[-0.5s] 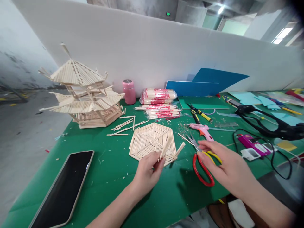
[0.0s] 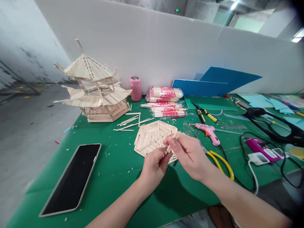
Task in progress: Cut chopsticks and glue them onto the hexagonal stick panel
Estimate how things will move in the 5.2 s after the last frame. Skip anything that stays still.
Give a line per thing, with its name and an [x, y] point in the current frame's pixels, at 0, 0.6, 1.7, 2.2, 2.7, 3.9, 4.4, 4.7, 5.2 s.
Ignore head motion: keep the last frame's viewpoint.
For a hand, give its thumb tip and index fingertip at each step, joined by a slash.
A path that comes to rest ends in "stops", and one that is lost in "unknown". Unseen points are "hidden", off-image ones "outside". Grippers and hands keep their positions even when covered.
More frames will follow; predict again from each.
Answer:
red and yellow scissors: [216, 161] [216, 161] [216, 161] [216, 161] [216, 161] [234, 166] [206, 175] [198, 170] [196, 166]
wooden chopstick piece: [174, 139] [174, 135] [175, 139] [174, 141] [185, 118] [191, 137] stops
wooden chopstick piece: [172, 139] [172, 135] [173, 139] [175, 132] [171, 143] [170, 145] [169, 147] [170, 143] [173, 144]
left hand: [169, 154]/[170, 161] [170, 154]/[172, 155] [170, 154]/[172, 160] [170, 155]/[172, 160] [170, 155]/[173, 159] [169, 160]/[171, 158] [169, 158]/[171, 154] [169, 157]/[171, 162] [170, 156]/[173, 162]
right hand: [171, 142]/[165, 147] [169, 137]/[169, 149] [173, 144]/[174, 155] [172, 139]/[173, 148] [184, 118]/[181, 123] [240, 168]/[231, 160] [212, 187]/[208, 162] [203, 180]/[199, 156] [201, 177]/[193, 153]

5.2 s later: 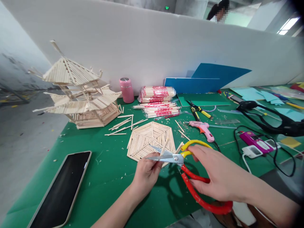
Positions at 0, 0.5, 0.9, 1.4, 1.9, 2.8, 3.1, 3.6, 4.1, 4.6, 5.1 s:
red and yellow scissors: [189, 167] [187, 167] [186, 165] [186, 165] [185, 166] [186, 164] [185, 166] [184, 165] [187, 165] [197, 148] [200, 145]
right hand: [194, 178]/[186, 154] [196, 178]/[189, 162] [192, 175]/[187, 161] [191, 173]/[189, 160] [186, 175]/[187, 161] [189, 171]/[188, 159] [188, 173]/[187, 159] [187, 173]/[186, 159] [191, 172]/[190, 158] [200, 152]/[201, 143] [160, 148]/[156, 155]

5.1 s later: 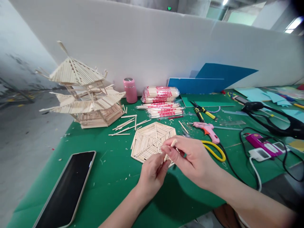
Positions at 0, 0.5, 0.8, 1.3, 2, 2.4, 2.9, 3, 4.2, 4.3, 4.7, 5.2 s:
wooden chopstick piece: [171, 148] [168, 145] [165, 143] [166, 142] [163, 143] [165, 146] [164, 150] [162, 149] [187, 122] [188, 130] [186, 126] [184, 127]
left hand: [169, 162]/[170, 162] [167, 158]/[167, 167] [166, 156]/[167, 161] [166, 156]/[168, 159] [166, 158]/[166, 165] [169, 159]/[169, 167] [170, 160]/[169, 170] [168, 159]/[168, 168] [163, 156]/[164, 150] [162, 156]/[164, 150] [162, 157]/[163, 145] [149, 175]/[148, 157]
right hand: [168, 150]/[164, 156] [165, 143]/[165, 154] [162, 138]/[162, 150] [161, 141]/[160, 150] [154, 139]/[161, 154] [155, 138]/[163, 154] [151, 143]/[165, 148] [149, 139]/[161, 146] [183, 117]/[185, 124] [184, 124]/[187, 128] [186, 127]/[189, 127] [192, 143]/[189, 136]

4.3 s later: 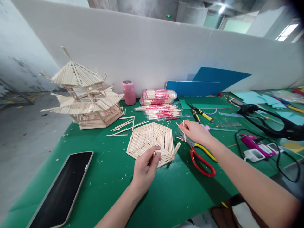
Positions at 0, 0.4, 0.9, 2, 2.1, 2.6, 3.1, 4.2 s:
pink hot glue gun: [206, 128] [206, 128] [206, 128] [206, 128] [206, 128] [208, 126] [202, 143] [181, 155]
left hand: [158, 155]/[160, 149] [158, 156]/[159, 145] [145, 174]/[144, 156] [151, 155]/[150, 146] [150, 155]/[150, 145] [150, 157]/[152, 152] [151, 156]/[152, 154] [151, 155]/[151, 159]
right hand: [181, 125]/[184, 129] [183, 129]/[186, 128] [188, 143]/[186, 137] [210, 144]/[211, 138] [212, 140]/[214, 134] [212, 133]/[213, 131] [209, 157]/[205, 146] [181, 172]/[181, 160]

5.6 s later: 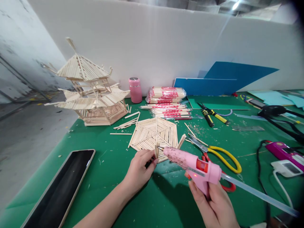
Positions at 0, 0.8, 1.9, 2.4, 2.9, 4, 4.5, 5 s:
pink hot glue gun: [197, 167] [197, 166] [194, 166] [195, 167] [192, 166] [190, 169] [189, 170] [188, 171]
left hand: [156, 159]/[157, 163] [156, 159]/[157, 163] [155, 143]/[162, 140] [159, 142]/[165, 141] [158, 142]/[165, 141] stops
right hand: [191, 190]/[191, 173] [192, 190]/[191, 172] [191, 189]/[190, 174] [192, 189]/[190, 174] [190, 189]/[189, 172] [192, 188]/[186, 177] [192, 190]/[185, 179] [191, 192]/[185, 181]

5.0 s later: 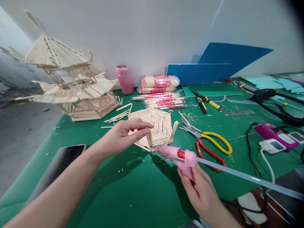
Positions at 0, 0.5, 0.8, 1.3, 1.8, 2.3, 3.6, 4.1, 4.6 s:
pink hot glue gun: [180, 156] [179, 157] [180, 156] [192, 150] [242, 131] [225, 123] [215, 118] stops
left hand: [148, 132]/[154, 128] [148, 132]/[154, 129] [150, 131]/[156, 129] [149, 130]/[155, 130] [148, 130]/[153, 132] [149, 131]/[154, 135] [150, 143]/[155, 126] [149, 134]/[154, 136] [150, 140]/[154, 129]
right hand: [184, 176]/[178, 166] [184, 176]/[179, 166] [185, 176]/[179, 164] [189, 169]/[186, 157] [231, 145]/[229, 143] [224, 130]/[223, 131] [148, 143]/[145, 142] stops

